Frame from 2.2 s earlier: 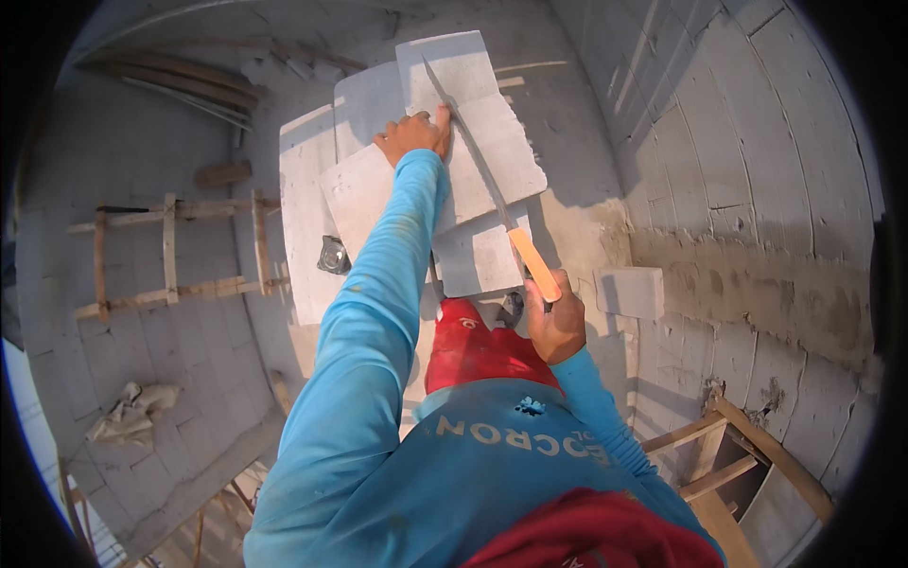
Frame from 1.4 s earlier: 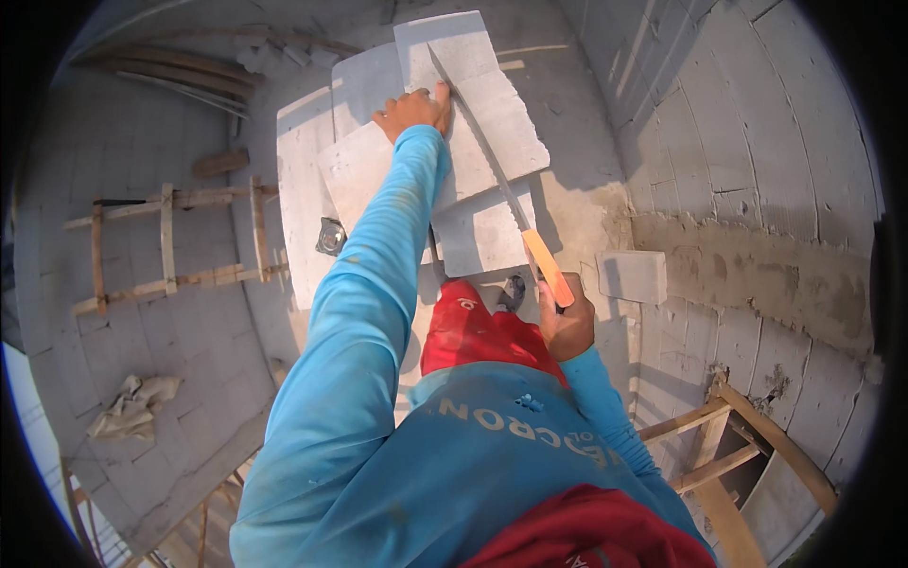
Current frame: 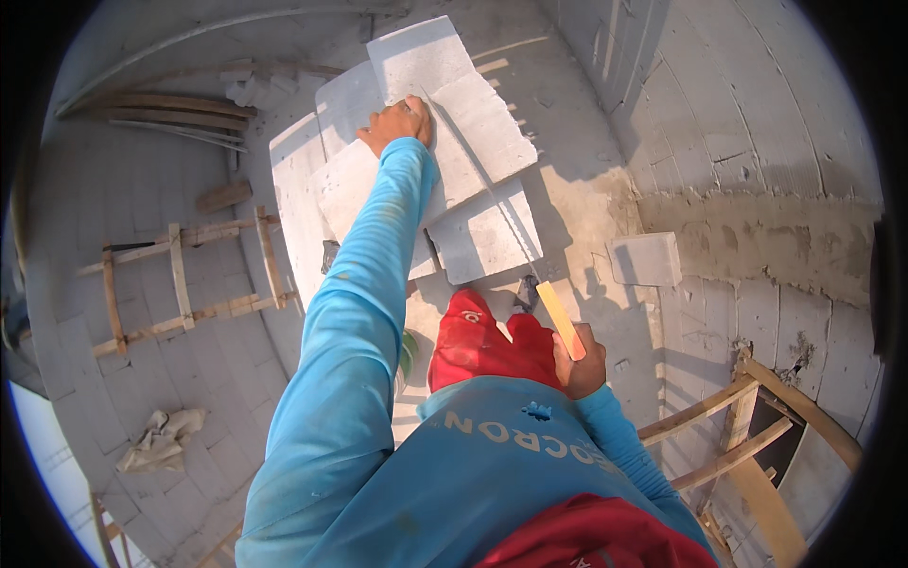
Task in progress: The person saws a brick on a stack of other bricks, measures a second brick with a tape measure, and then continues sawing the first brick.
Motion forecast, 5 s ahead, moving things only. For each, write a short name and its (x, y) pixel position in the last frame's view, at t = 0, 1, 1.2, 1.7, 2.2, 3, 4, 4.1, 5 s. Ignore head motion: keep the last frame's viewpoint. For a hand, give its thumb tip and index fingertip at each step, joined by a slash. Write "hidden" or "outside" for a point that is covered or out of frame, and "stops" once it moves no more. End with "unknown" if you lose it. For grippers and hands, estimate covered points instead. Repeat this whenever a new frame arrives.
hand saw with orange handle: (515, 230) (502, 207) (518, 239) (523, 250) (517, 239) (513, 218) (510, 233) (506, 226) (502, 212)
left hand: (411, 99)/(403, 116) (413, 101)/(405, 113) (407, 101)/(401, 115) (408, 101)/(402, 116) (409, 101)/(401, 116) (414, 102)/(412, 124) (433, 99)/(426, 119) stops
right hand: (549, 334)/(563, 327) (542, 314)/(554, 309) (559, 343)/(574, 337) (566, 353)/(577, 347) (565, 339)/(576, 336) (561, 319)/(568, 311) (539, 355)/(546, 349) (533, 342)/(542, 339) (528, 331)/(541, 313)

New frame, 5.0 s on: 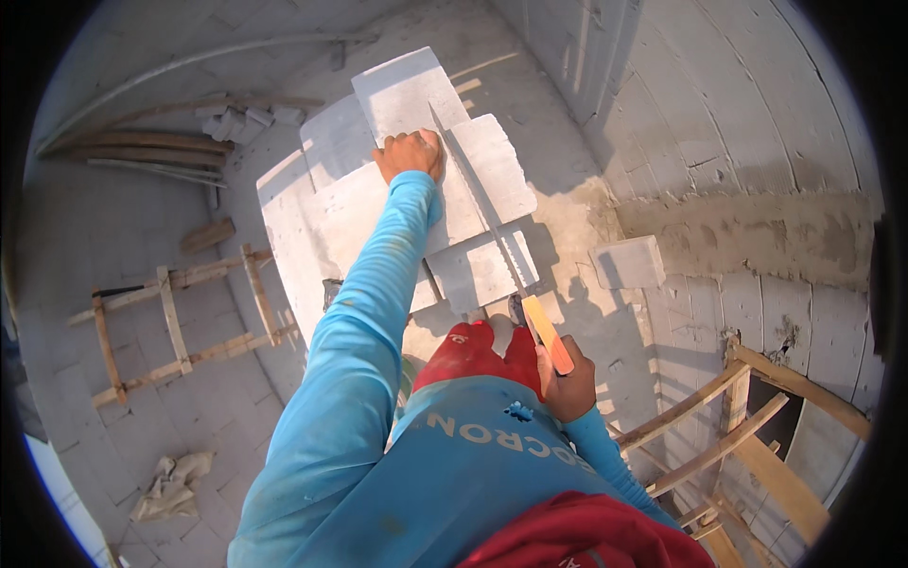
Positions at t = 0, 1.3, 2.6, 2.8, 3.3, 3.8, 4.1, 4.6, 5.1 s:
hand saw with orange handle: (501, 244) (506, 249) (490, 212) (496, 212) (512, 223) (515, 244) (521, 240) (501, 202) (491, 182)
large white concrete brick: (423, 197) (430, 191) (423, 194) (434, 196) (410, 166) stops
left hand: (425, 132)/(417, 151) (423, 129)/(415, 146) (319, 183)/(315, 199) (327, 184)/(340, 188) (299, 198)/(303, 175) (435, 186)/(411, 112) (448, 168)/(402, 112) (448, 174)/(406, 118) (448, 172)/(406, 120)
right hand: (535, 352)/(545, 334) (541, 350)/(551, 353) (530, 302)/(538, 301) (531, 308)/(541, 305) (548, 335)/(561, 334) (556, 357)/(568, 352) (558, 351)/(569, 348) (543, 294)/(551, 299) (534, 277)/(541, 281)

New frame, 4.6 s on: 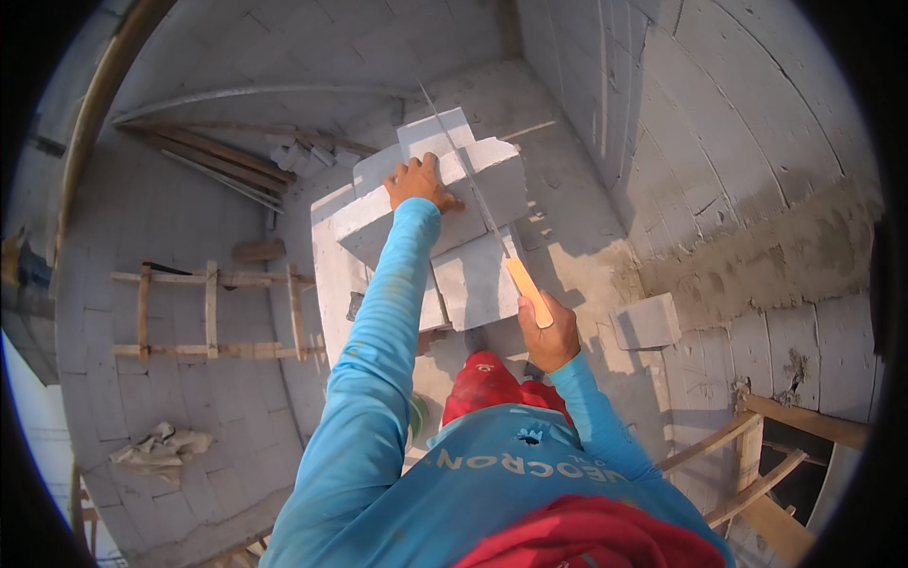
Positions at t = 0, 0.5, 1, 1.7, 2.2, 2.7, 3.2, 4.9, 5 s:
hand saw with orange handle: (490, 223) (482, 206) (489, 208) (502, 234) (500, 223) (504, 230) (507, 221) (534, 271) (530, 267)
left hand: (460, 208)/(431, 160) (459, 206)/(430, 162) (460, 211)/(434, 168) (465, 215)/(446, 178) (461, 215)/(446, 179) (459, 207)/(433, 163) (465, 214)/(444, 171) (450, 200)/(426, 154) (449, 200)/(425, 153)
right hand: (521, 302)/(531, 311) (513, 287)/(522, 294) (515, 281)/(524, 284) (537, 322)/(544, 290) (537, 298)/(541, 267) (556, 306)/(555, 277) (554, 287)/(553, 255) (584, 350)/(583, 316) (580, 342)/(580, 307)

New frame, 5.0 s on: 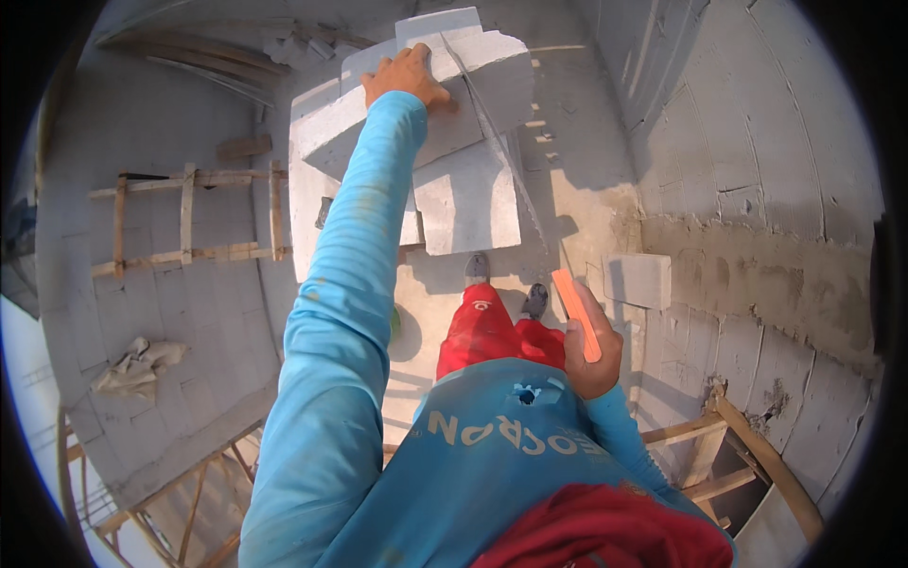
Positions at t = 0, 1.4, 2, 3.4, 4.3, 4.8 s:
hand saw with orange handle: (526, 203) (524, 193) (508, 145) (526, 205) (497, 136) (492, 118)
right hand: (568, 306)/(576, 265) (564, 301)/(571, 258) (541, 250)/(556, 206) (564, 320)/(574, 278) (532, 225)/(539, 190) (528, 195)/(533, 164)

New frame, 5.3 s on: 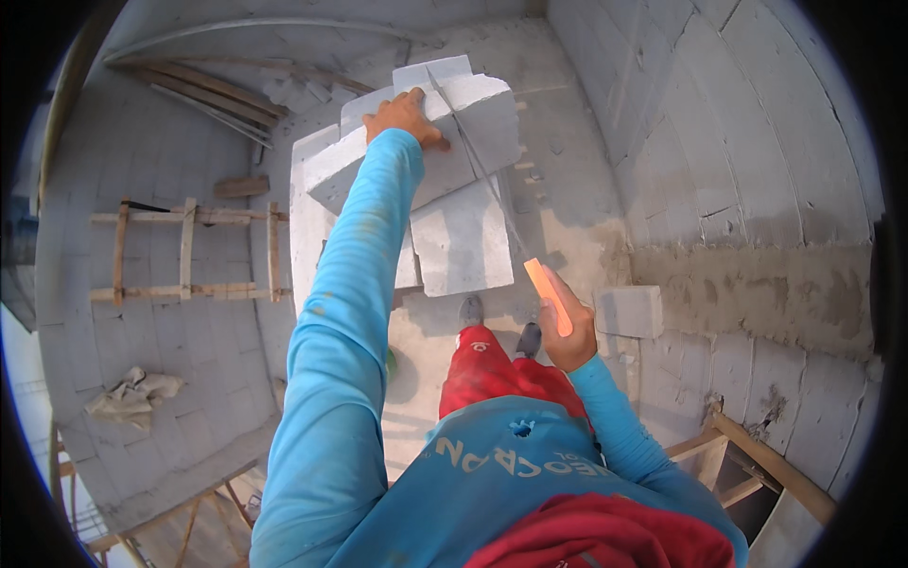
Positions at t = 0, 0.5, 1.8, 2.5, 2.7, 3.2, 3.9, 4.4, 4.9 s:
hand saw with orange handle: (502, 209) (500, 232) (478, 158) (483, 167) (494, 196) (478, 160) (479, 171) (473, 162) (482, 160)
right hand: (543, 301)/(547, 265) (538, 323)/(544, 286) (502, 227)/(511, 195) (509, 246)/(516, 210) (527, 277)/(534, 238) (509, 225)/(514, 191) (511, 246)/(518, 209) (505, 231)/(509, 194) (509, 226)/(513, 192)

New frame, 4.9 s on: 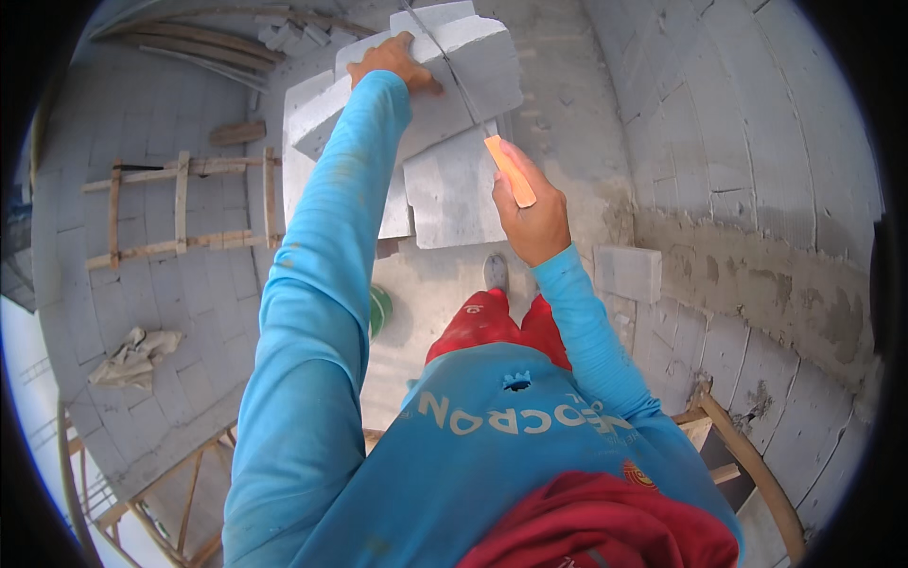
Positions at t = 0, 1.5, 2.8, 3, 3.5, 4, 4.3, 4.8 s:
hand saw with orange handle: (474, 114) (495, 160) (465, 99) (489, 160) (482, 141) (486, 147) (480, 130) (489, 151)
left hand: (432, 91)/(409, 39) (379, 71)/(380, 43) (435, 97)/(409, 48) (427, 97)/(403, 47) (429, 95)/(403, 46) (430, 96)/(405, 47) (433, 95)/(405, 43) (424, 95)/(403, 44)
right hand: (501, 184)/(507, 148) (465, 237)/(496, 200) (502, 174)/(509, 141) (530, 251)/(538, 212) (522, 237)/(532, 196) (526, 245)/(535, 205) (514, 215)/(526, 177) (526, 236)/(534, 199)

